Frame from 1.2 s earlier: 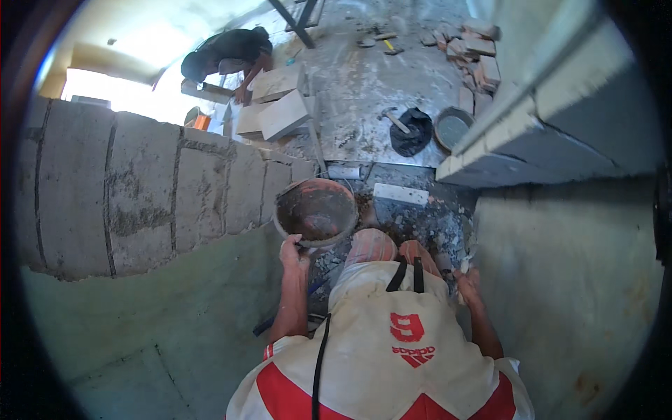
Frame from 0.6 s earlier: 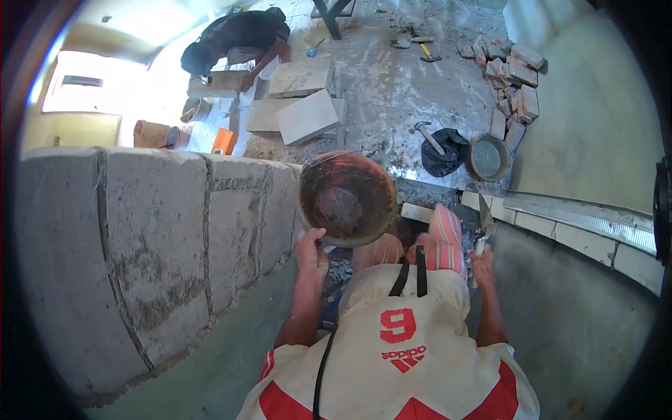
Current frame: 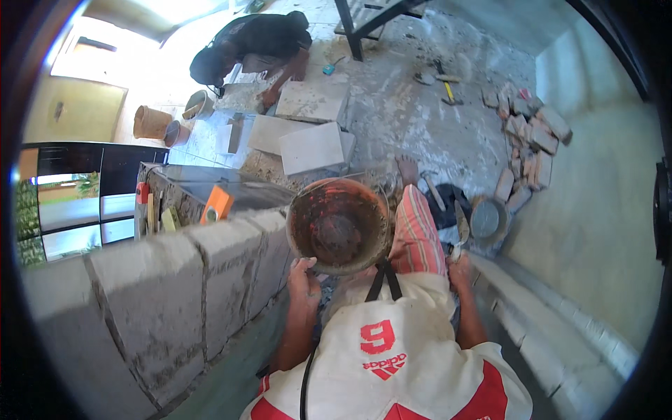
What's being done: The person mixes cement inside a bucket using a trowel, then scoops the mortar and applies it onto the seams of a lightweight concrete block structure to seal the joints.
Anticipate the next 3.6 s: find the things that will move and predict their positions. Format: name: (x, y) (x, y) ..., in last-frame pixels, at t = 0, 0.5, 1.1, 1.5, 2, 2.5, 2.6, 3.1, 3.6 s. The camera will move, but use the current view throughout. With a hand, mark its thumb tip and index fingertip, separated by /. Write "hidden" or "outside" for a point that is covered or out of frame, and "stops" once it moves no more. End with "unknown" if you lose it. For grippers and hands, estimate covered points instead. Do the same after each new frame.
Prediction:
orange mortar bucket: (340, 225) (312, 149) (290, 109) (288, 119) (288, 157) (298, 158) stops
wooden-handled trowel: (461, 236) (498, 132) (449, 89) (376, 63) (318, 99) (314, 105) stops
teal tape measure: (329, 69) (329, 69) (329, 69) (329, 69) (329, 69) (329, 69) (329, 69) (332, 67) (313, 63)
left hand: (311, 260)/(308, 249) (294, 188)/(289, 188) (288, 149)/(281, 152) (302, 154)/(299, 157) (315, 175)/(314, 180) (325, 176)/(329, 182) (323, 174)/(329, 181) (356, 159)/(360, 164) (336, 64)/(346, 74)
right hand: (448, 258)/(456, 256) (500, 154)/(506, 151) (459, 106)/(465, 101) (380, 70)/(389, 66) (317, 97)/(326, 100) (341, 77)/(337, 73) (343, 70)/(336, 66) (339, 70)/(335, 68) (316, 67)/(314, 65)

